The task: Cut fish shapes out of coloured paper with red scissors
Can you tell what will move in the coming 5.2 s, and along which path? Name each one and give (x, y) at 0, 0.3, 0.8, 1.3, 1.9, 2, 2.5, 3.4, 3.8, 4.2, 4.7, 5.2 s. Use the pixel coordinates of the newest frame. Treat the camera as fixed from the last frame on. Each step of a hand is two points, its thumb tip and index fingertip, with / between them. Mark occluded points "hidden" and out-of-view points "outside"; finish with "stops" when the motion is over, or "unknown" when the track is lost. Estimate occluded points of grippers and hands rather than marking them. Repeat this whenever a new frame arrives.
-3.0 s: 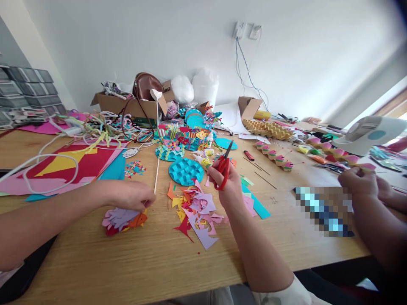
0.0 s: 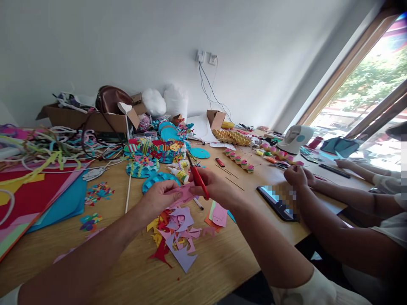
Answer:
red-handled scissors: (196, 176) (191, 172) (187, 167) (186, 171) (168, 194) stops
pink paper with fish outline: (183, 195) (173, 187) (158, 183) (161, 174) (145, 159) (146, 159) (144, 159) (140, 159) stops
left hand: (187, 193)/(180, 194) (178, 191)/(170, 196) (173, 182)/(171, 182) (173, 182)/(170, 183) (161, 169)/(159, 167) stops
right hand: (189, 193)/(192, 183) (179, 184)/(186, 177) (172, 173)/(178, 171) (171, 175)/(177, 177) (158, 188)/(166, 205) (158, 188)/(167, 204) (157, 188)/(168, 205) stops

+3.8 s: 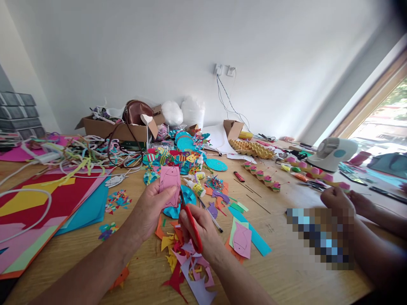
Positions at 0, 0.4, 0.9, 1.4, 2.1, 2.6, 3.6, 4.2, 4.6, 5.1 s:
pink paper with fish outline: (170, 185) (170, 185) (169, 185) (169, 185) (170, 186) (168, 188) (167, 190) (165, 193) (171, 197) (172, 198)

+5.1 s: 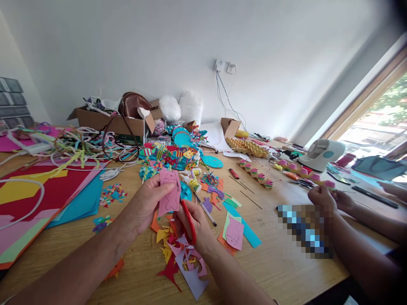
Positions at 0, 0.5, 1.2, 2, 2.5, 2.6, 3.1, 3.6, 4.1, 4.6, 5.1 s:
pink paper with fish outline: (169, 191) (171, 192) (170, 192) (170, 195) (169, 197) (170, 197) (168, 200) (167, 200) (166, 202) (164, 204) (162, 205)
left hand: (181, 184)/(178, 178) (180, 184)/(177, 183) (180, 183)/(177, 180) (180, 184)/(176, 183) (180, 181)/(175, 185) (180, 182)/(175, 185) (181, 183)/(176, 187) (180, 183)/(176, 187) stops

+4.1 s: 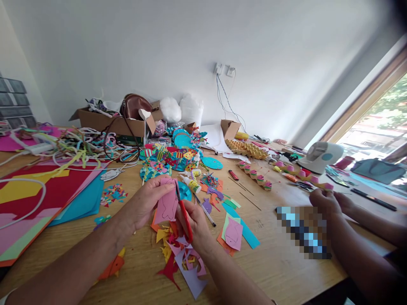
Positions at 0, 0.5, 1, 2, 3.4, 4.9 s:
red-handled scissors: (182, 208) (183, 208) (183, 208) (180, 209) (172, 180) (169, 179)
pink paper with fish outline: (167, 202) (165, 203) (163, 205) (151, 208) (141, 185) (132, 178)
left hand: (181, 185)/(176, 188) (181, 185)/(175, 188) (181, 186)/(174, 190) (174, 191)/(166, 194) (159, 172)/(154, 173) (148, 161)/(147, 158)
right hand: (173, 202)/(179, 220) (174, 204)/(178, 221) (173, 203)/(179, 222) (170, 207)/(182, 223) (174, 189)/(171, 181) (168, 184)/(169, 178)

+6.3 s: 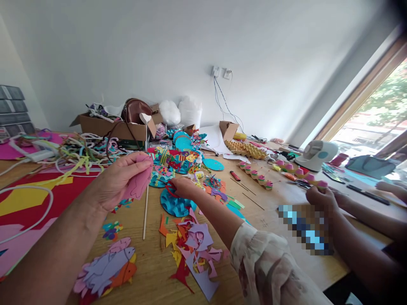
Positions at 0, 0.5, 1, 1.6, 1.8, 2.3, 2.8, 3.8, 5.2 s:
red-handled scissors: hidden (183, 184) (217, 189) (193, 189) (209, 180) (207, 184) (208, 193) (201, 222) (201, 224)
pink paper with fish outline: (139, 182) (136, 182) (159, 198) (171, 214) (182, 187) (175, 185) (170, 181) (174, 189) (175, 192)
left hand: (155, 163)/(152, 163) (154, 164)/(151, 163) (181, 184)/(171, 180) (188, 209)/(188, 177) (175, 175)/(177, 165) (185, 190)/(184, 197) (189, 188)/(186, 193) (193, 189)/(190, 194) (194, 190)/(193, 192)

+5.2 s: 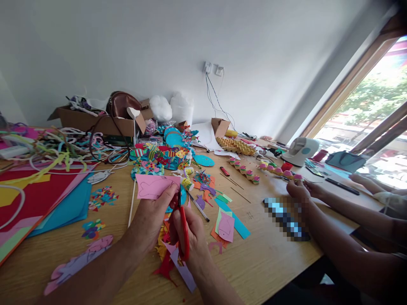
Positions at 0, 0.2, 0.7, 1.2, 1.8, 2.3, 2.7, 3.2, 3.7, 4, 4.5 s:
pink paper with fish outline: (157, 186) (157, 186) (159, 185) (160, 182) (158, 179) (156, 178) (157, 180) (158, 181) (157, 181) stops
left hand: (177, 184)/(176, 186) (177, 184)/(176, 186) (178, 184)/(177, 187) (179, 184)/(179, 188) (179, 186)/(180, 191) (175, 188)/(175, 193) (177, 191)/(177, 197) (177, 191)/(178, 197) (177, 191)/(178, 198) (173, 192)/(176, 198) (172, 188)/(171, 197)
right hand: (173, 206)/(174, 228) (175, 208)/(174, 229) (176, 208)/(174, 228) (176, 208)/(176, 231) (175, 210)/(176, 234) (171, 215)/(177, 236) (171, 213)/(177, 236) (172, 212)/(179, 238) (174, 212)/(179, 238) (170, 215)/(177, 240) (169, 214)/(176, 238)

